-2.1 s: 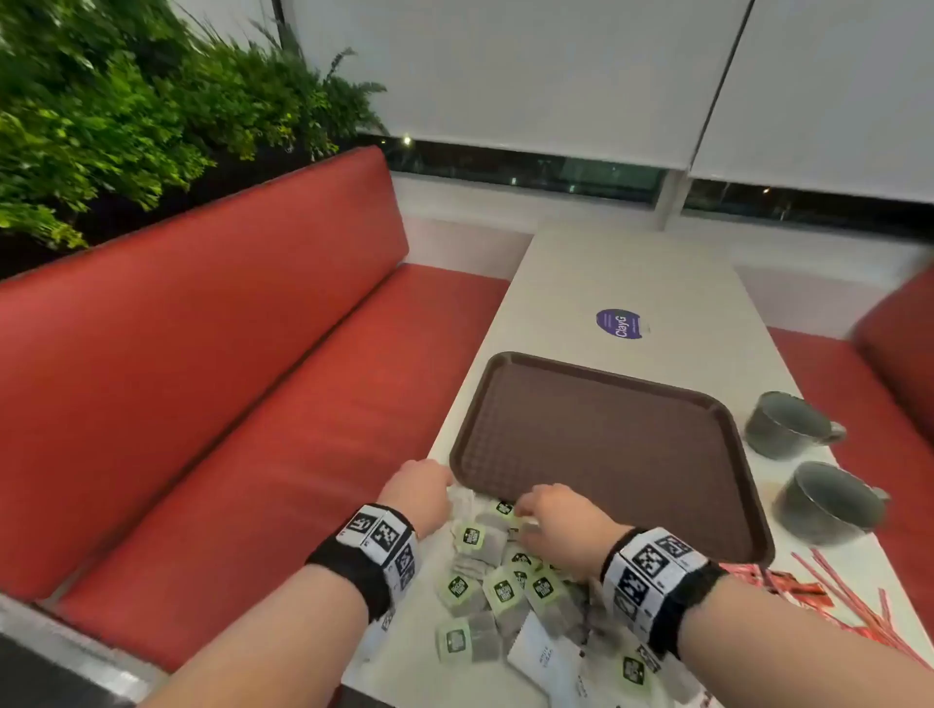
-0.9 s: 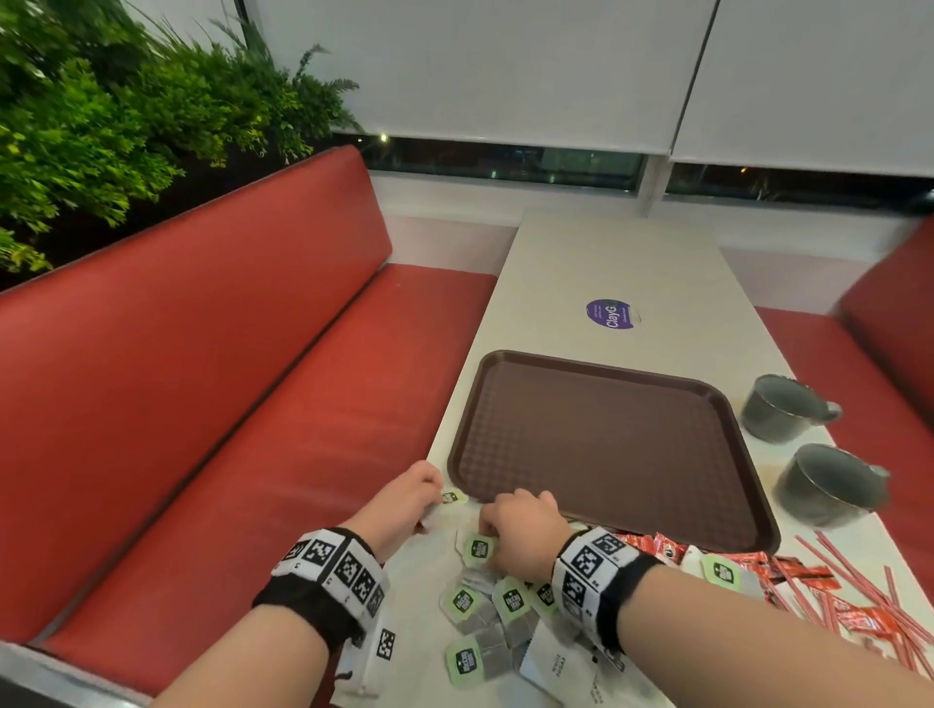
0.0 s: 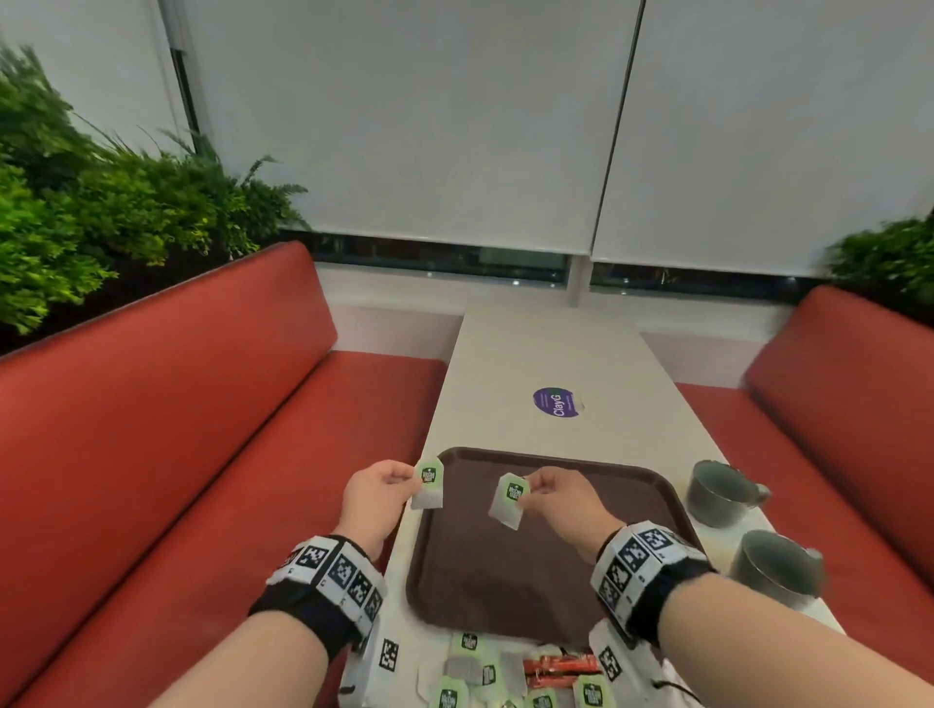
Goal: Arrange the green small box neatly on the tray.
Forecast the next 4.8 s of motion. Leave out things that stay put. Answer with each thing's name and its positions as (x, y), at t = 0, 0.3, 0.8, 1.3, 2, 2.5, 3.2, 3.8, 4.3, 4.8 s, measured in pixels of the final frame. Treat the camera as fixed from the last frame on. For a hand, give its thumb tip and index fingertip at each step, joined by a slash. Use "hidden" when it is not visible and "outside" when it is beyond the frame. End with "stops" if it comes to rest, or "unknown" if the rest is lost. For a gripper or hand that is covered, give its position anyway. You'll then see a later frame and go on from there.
green-tagged tea bag: (428, 483) (449, 444) (457, 454) (457, 452) (456, 451) (456, 451) (456, 451) (456, 451) (456, 451) hidden
green-tagged tea bag: (509, 499) (490, 463) (478, 457) (476, 456) (478, 456) (478, 453) (478, 453) (478, 453) (478, 453) hidden
green-tagged tea bag: hidden hidden hidden hidden hidden (453, 702) (471, 704) (466, 626) (460, 458) (460, 454)
green-tagged tea bag: hidden hidden hidden hidden hidden (549, 697) (542, 685) (551, 653) (492, 464) (475, 459)
left hand: (416, 481)/(416, 477) (437, 441)/(442, 438) (441, 437)/(444, 439) (439, 440)/(437, 447) (439, 434)/(434, 431) (472, 546)/(472, 539) outside/(454, 679) (448, 620)/(449, 635) (447, 455)/(449, 460) (442, 436)/(442, 446)
right hand: (520, 498)/(524, 497) (500, 455)/(502, 457) (490, 451)/(487, 446) (495, 440)/(484, 438) (499, 443)/(494, 439) (502, 570)/(498, 558) outside (559, 641)/(572, 656) (501, 469)/(502, 472) (480, 454)/(480, 458)

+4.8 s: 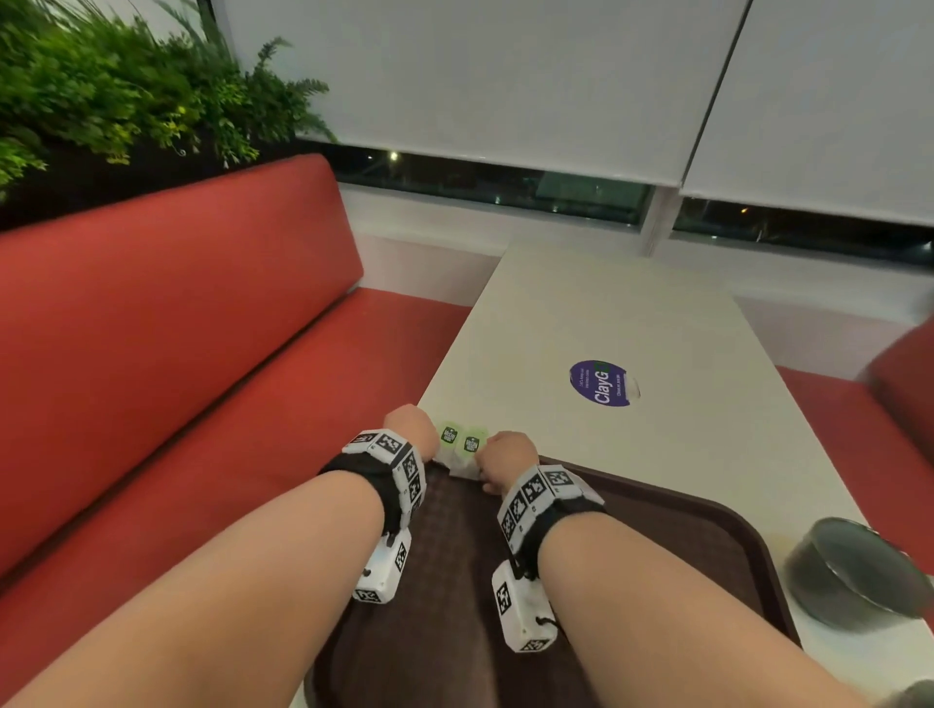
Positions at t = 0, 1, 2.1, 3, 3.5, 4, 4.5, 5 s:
green-tagged tea bag: (448, 444) (436, 459) (436, 459) (436, 459) hidden hidden hidden hidden
green-tagged tea bag: outside outside outside (349, 633) (439, 459) stops
green-tagged tea bag: outside outside outside outside (486, 473) (469, 464) stops
left hand: (423, 418)/(426, 429) (425, 459)/(422, 448) outside (324, 621)/(322, 631) (418, 443)/(418, 448) (407, 452)/(412, 450) (414, 443)/(417, 423) (414, 442)/(415, 426)
right hand: (475, 449)/(477, 452) (503, 455)/(501, 458) outside outside (494, 470)/(504, 471) (484, 449)/(484, 453) (476, 457)/(478, 459) (479, 462)/(486, 455)

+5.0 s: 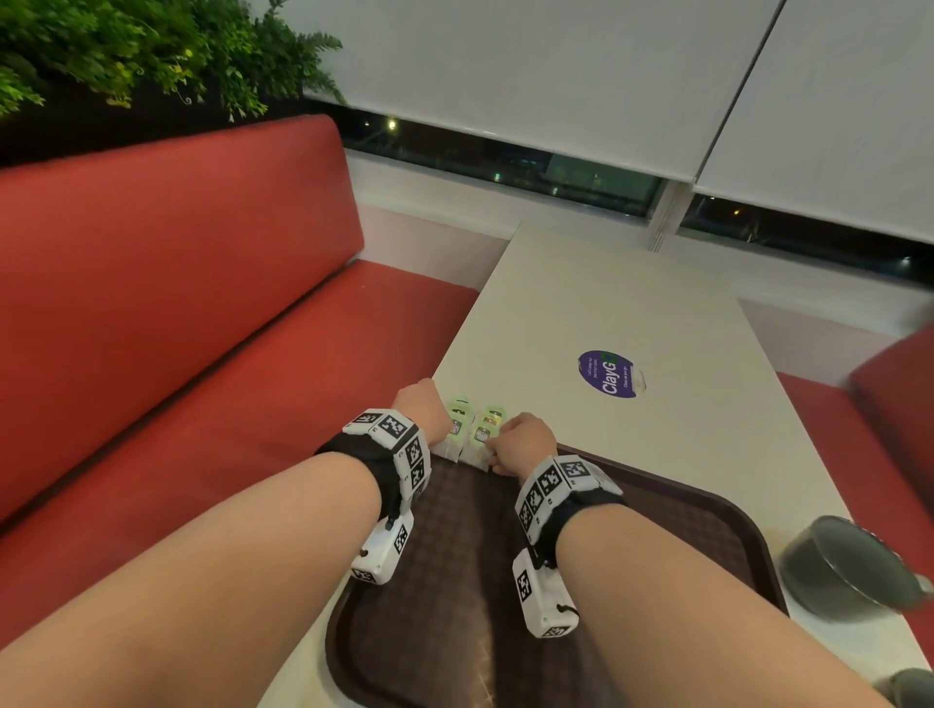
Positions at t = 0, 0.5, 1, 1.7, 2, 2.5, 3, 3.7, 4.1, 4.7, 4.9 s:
green-tagged tea bag: outside outside outside outside outside outside (453, 659) (444, 446) stops
green-tagged tea bag: outside outside outside outside outside outside outside (480, 453) stops
left hand: (430, 420)/(430, 405) (388, 549)/(385, 530) outside outside outside outside (429, 664)/(430, 682) (431, 426)/(433, 430) stops
right hand: (490, 444)/(498, 438) (480, 547)/(485, 539) outside outside outside outside outside (488, 456)/(492, 450) (485, 444)/(498, 460) (490, 459)/(492, 452) (494, 456)/(496, 453)

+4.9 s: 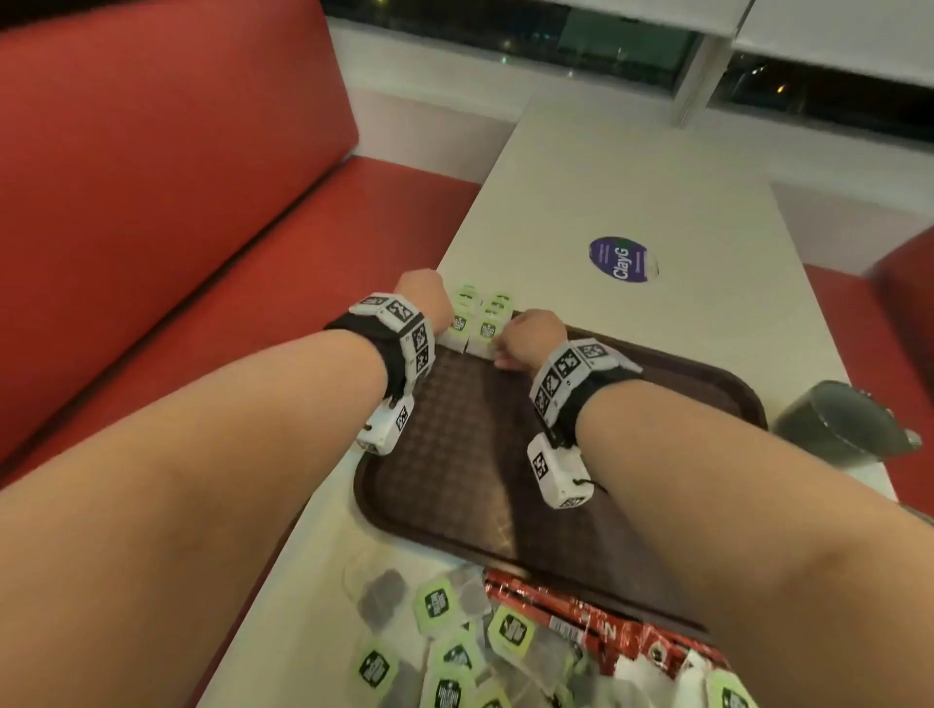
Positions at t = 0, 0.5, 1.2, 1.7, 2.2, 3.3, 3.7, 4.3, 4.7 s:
green-tagged tea bag: (455, 331) (439, 351) (439, 351) (439, 351) (439, 351) hidden hidden hidden hidden
green-tagged tea bag: (485, 337) (473, 363) (473, 363) (473, 363) (473, 363) hidden hidden hidden hidden
green-tagged tea bag: outside outside outside outside outside (445, 327) (450, 336) (451, 334) (446, 341)
green-tagged tea bag: outside outside outside outside outside (498, 343) (485, 345) (482, 342) (479, 349)
left hand: (435, 307)/(434, 316) (397, 482)/(402, 476) outside outside outside (441, 302)/(443, 304) (438, 310)/(447, 313) (433, 305)/(443, 309) (421, 350)/(424, 342)
right hand: (501, 338)/(503, 334) (467, 513)/(467, 502) outside/(460, 701) outside outside (508, 341)/(511, 337) (495, 342)/(500, 333) (506, 337)/(508, 326) (530, 359)/(531, 358)

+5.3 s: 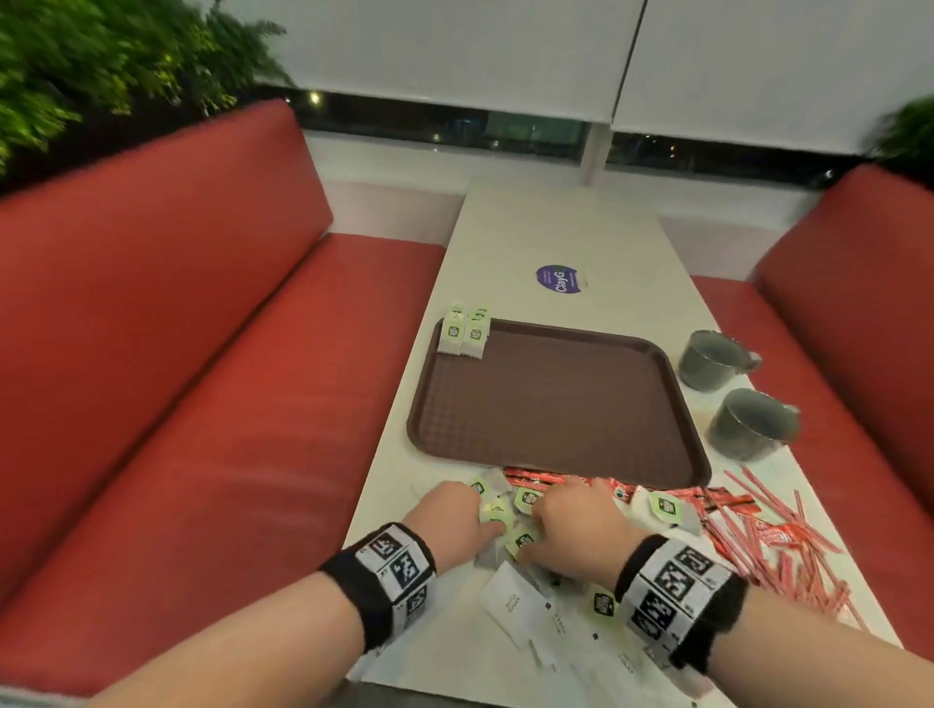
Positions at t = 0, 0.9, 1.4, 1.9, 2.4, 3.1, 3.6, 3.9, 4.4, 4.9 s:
green-tagged tea bag: (495, 526) (469, 480) (498, 450) (470, 391) (451, 330) (450, 343) stops
green-tagged tea bag: (522, 545) (524, 487) (514, 446) (503, 395) (477, 350) stops
left hand: (504, 523)/(471, 532) (467, 470)/(477, 446) (526, 459)/(502, 483) (472, 398)/(491, 389) (441, 327)/(437, 305) (439, 334)/(437, 322) (448, 353)/(449, 336) (442, 341)/(448, 337) (442, 338)/(447, 329) (447, 428)/(455, 408)
right hand: (519, 548)/(551, 540) (533, 475)/(536, 482) (515, 437)/(519, 442) (514, 395)/(511, 396) (489, 348)/(491, 343) (478, 349)/(481, 339) (472, 353)/(482, 338) (472, 360)/(482, 337) (473, 354)/(485, 335) (516, 409)/(516, 394)

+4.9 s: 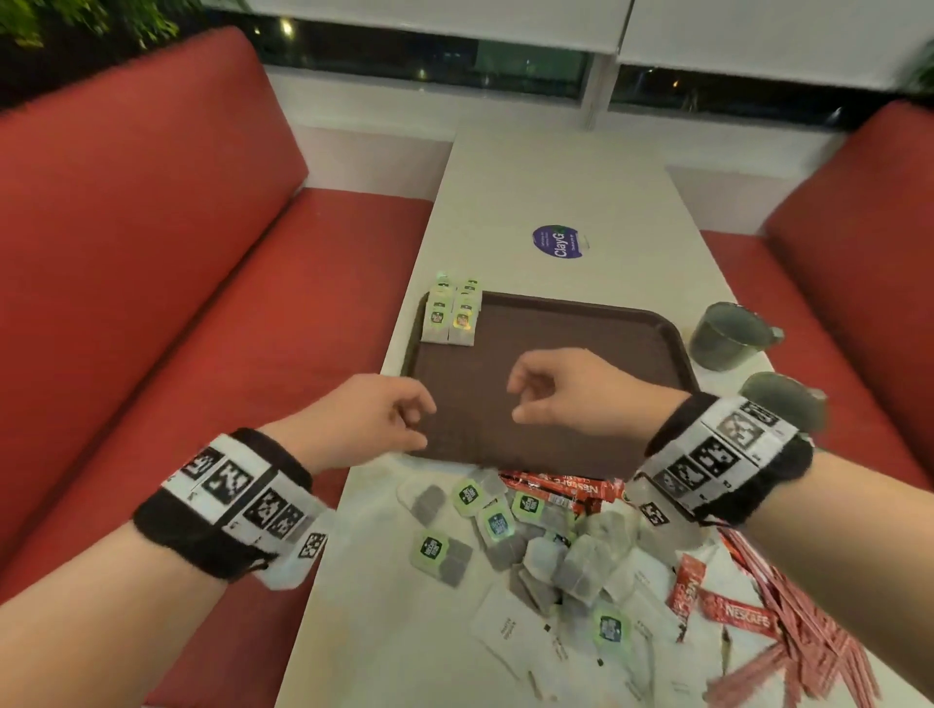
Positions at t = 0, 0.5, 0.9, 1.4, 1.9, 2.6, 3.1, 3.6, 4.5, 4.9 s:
green-tagged tea bag: (439, 555) (449, 554) (456, 547) (450, 528) (431, 435) (433, 332) stops
green-tagged tea bag: (587, 566) (593, 562) (593, 569) (640, 551) (586, 487) (466, 334) stops
left hand: (430, 438)/(440, 412) (468, 555)/(441, 523) (467, 573)/(457, 509) (452, 530)/(453, 535) (409, 432)/(422, 423) (416, 322)/(424, 321) (418, 318)/(422, 311) (424, 328)/(431, 325) (430, 380)/(428, 361) (494, 537)/(495, 518)
right hand: (510, 413)/(510, 395) (576, 574)/(606, 546) (588, 565)/(600, 570) (601, 541)/(638, 543) (583, 483)/(585, 473) (475, 331)/(479, 329) (471, 332)/(477, 325) (467, 339)/(463, 332) (499, 380)/(503, 369) (555, 552)/(556, 529)

